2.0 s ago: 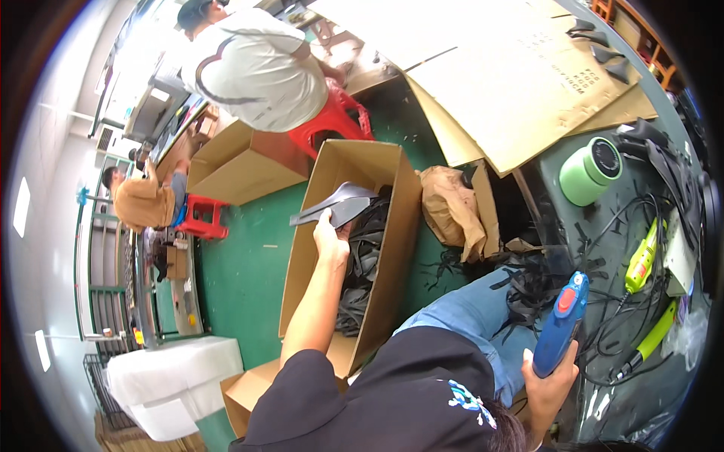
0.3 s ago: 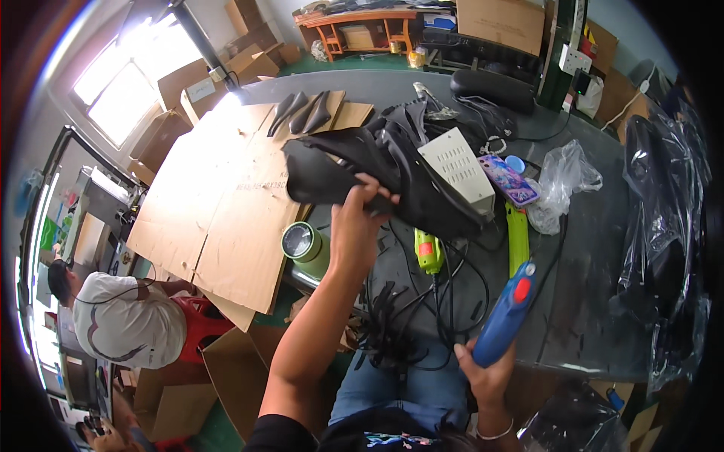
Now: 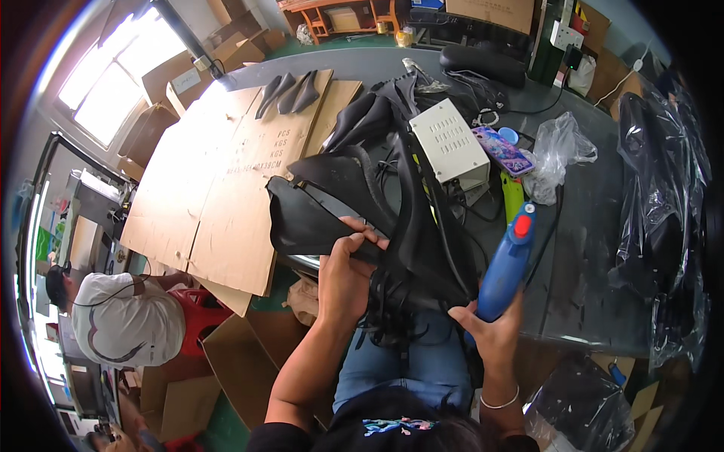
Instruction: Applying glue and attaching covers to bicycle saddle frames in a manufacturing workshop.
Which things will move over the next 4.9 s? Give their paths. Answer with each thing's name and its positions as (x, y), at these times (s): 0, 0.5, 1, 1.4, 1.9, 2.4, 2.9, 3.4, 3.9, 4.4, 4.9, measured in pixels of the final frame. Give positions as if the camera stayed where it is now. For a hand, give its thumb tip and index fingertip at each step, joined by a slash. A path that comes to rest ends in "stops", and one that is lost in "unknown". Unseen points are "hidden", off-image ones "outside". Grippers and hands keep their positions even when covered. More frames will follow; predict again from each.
blue electric cutter: (506, 268) (513, 276) (512, 264) (527, 285) (587, 271) (500, 268) (504, 263) (485, 277) (479, 268) (378, 351) (364, 361)
black saddle cover: (334, 209) (299, 245) (354, 257) (273, 232) (244, 251) (378, 305) (397, 334) (381, 343) (379, 337) (311, 301) (307, 298)
stack of black saddle covers: (430, 232) (408, 254) (395, 339) (378, 325) (444, 248) (408, 230) stops
left hand: (359, 240)/(360, 225) (334, 266)/(326, 254) (351, 306)/(350, 289) (299, 260)/(298, 252) (257, 270)/(263, 261) (381, 348)/(388, 335) (316, 314)/(338, 301) (337, 315)/(329, 308) (341, 352)/(345, 316) (289, 325)/(279, 302) (295, 342)/(274, 314)
right hand: (458, 307)/(491, 277) (468, 311)/(497, 281) (467, 323)/(493, 280) (468, 348)/(494, 304) (555, 271)/(566, 249) (440, 318)/(474, 277) (454, 321)/(479, 281) (434, 341)/(453, 309) (432, 327)/(457, 289) (371, 400)/(392, 352) (359, 403)/(382, 367)

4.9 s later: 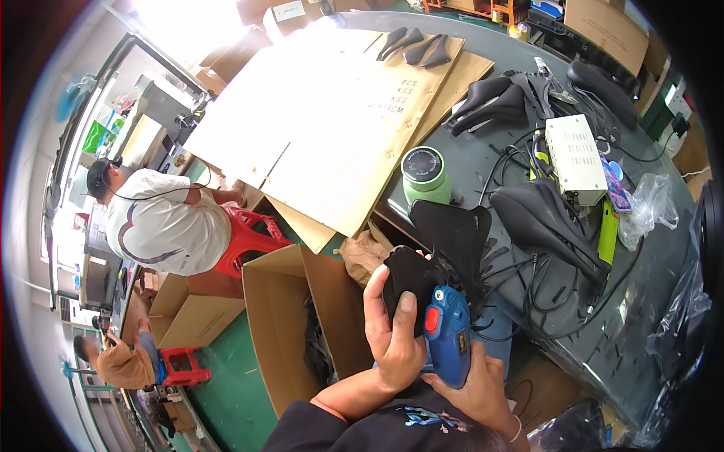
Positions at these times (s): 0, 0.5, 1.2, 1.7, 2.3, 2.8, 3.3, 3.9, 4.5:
blue electric cutter: (448, 337) (453, 338) (524, 303) (575, 273) (481, 318) (462, 332) (472, 333) stops
black saddle cover: (436, 254) (447, 256) (470, 303) (472, 319) (370, 288) (368, 310) (356, 288) (338, 280) (344, 286)
left hand: (406, 299)/(389, 262) (416, 314)/(398, 273) (442, 314)/(449, 294) (483, 379)/(487, 380) (384, 281)/(420, 243) (382, 321)/(398, 258) (364, 292)/(407, 250) (408, 277)/(423, 240) (408, 273)/(403, 242)
right hand: (426, 379)/(463, 348) (427, 381)/(463, 351) (463, 356)/(508, 321) (511, 319)/(544, 287) (451, 373)/(485, 336) (438, 387)/(473, 344) (450, 384)/(482, 346) (456, 375)/(485, 343) (454, 377)/(481, 344)

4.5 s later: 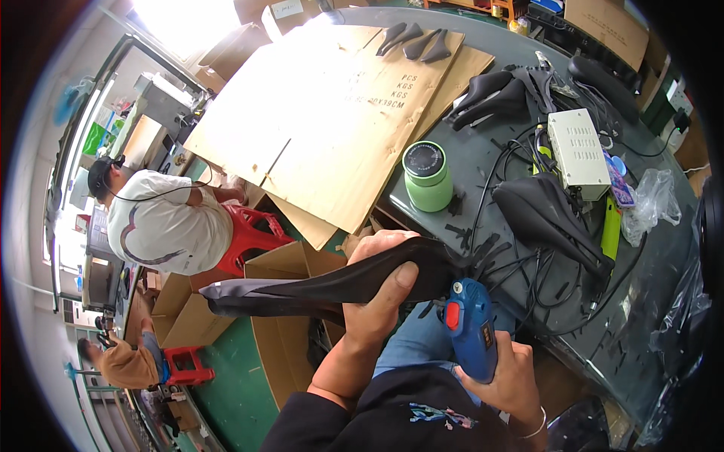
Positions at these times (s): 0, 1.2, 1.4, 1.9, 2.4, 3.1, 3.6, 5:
blue electric cutter: (472, 330) (465, 334) (461, 338) (462, 344) (502, 327) (472, 323) (466, 329) (462, 346)
black saddle cover: (345, 284) (336, 220) (376, 229) (398, 284) (415, 273) (374, 284) (372, 303) (326, 247)
left hand: (410, 270)/(405, 239) (421, 295)/(435, 272) (433, 294)/(446, 266) (459, 294)/(464, 264) (458, 323)/(462, 307) (398, 258)/(396, 229) (420, 277)/(414, 249) (419, 305)/(433, 283)
right hand: (457, 374)/(485, 341) (462, 376)/(484, 345) (457, 379)/(478, 349) (445, 397)/(470, 360) (467, 371)/(500, 339) (454, 371)/(483, 337) (452, 375)/(481, 342) (468, 384)/(485, 355)

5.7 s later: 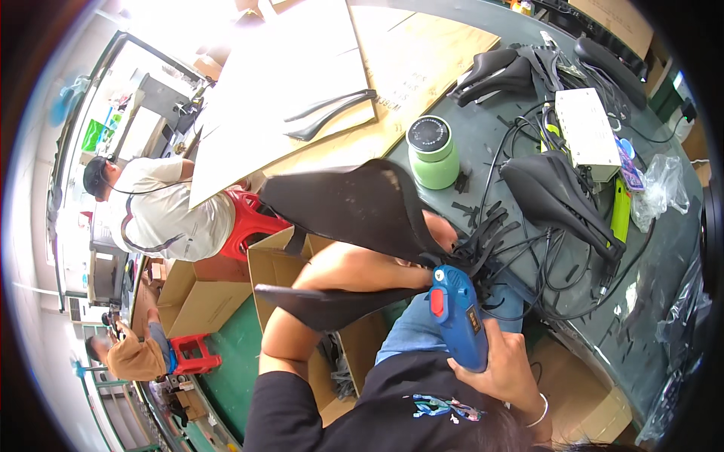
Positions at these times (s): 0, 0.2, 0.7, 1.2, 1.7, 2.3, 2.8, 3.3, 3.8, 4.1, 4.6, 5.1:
blue electric cutter: (459, 319) (467, 313) (469, 316) (469, 316) (469, 309) (462, 322) (546, 263) (530, 280) (463, 317) (460, 321) (491, 300) (488, 299)
black saddle cover: (356, 220) (378, 224) (383, 249) (388, 269) (399, 264) (422, 272) (461, 339) (408, 266) (350, 239) (340, 238) (277, 269) hidden
left hand: (434, 279)/(446, 245) (371, 206)/(367, 161) (402, 245)/(389, 198) (422, 262)/(416, 224) (427, 260)/(424, 223) (438, 281)/(467, 254) (483, 343)/(503, 315) (418, 276)/(429, 255) (369, 266)/(376, 240) (391, 276)/(396, 254) (269, 283)/(280, 279) (347, 312)/(353, 313)
right hand: (454, 363)/(478, 333) (461, 359)/(485, 328) (458, 363)/(484, 332) (453, 365)/(479, 335) (464, 355)/(489, 321) (461, 366)/(482, 332) (496, 321)/(526, 289) (485, 322)/(516, 294) (461, 356)/(483, 328) (458, 360)/(477, 328) (470, 344)/(495, 318) (470, 346)/(491, 318)

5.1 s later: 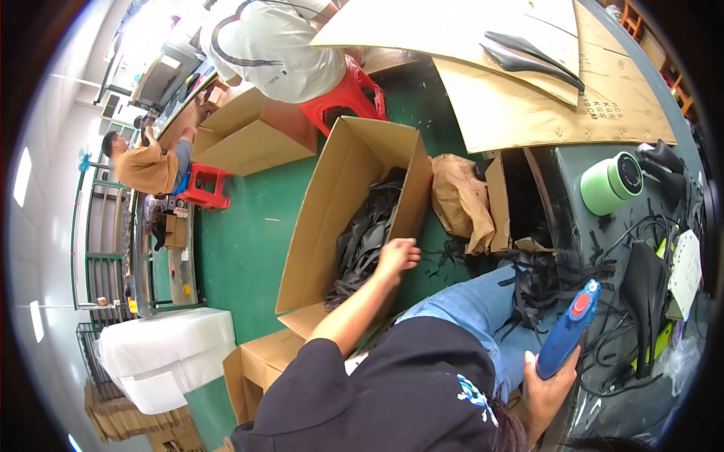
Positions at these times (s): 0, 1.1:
blue electric cutter: (568, 330) (592, 362)
left hand: (411, 240)/(414, 243) (635, 322)/(650, 314)
right hand: (528, 357)/(557, 346) (556, 371)/(580, 368)

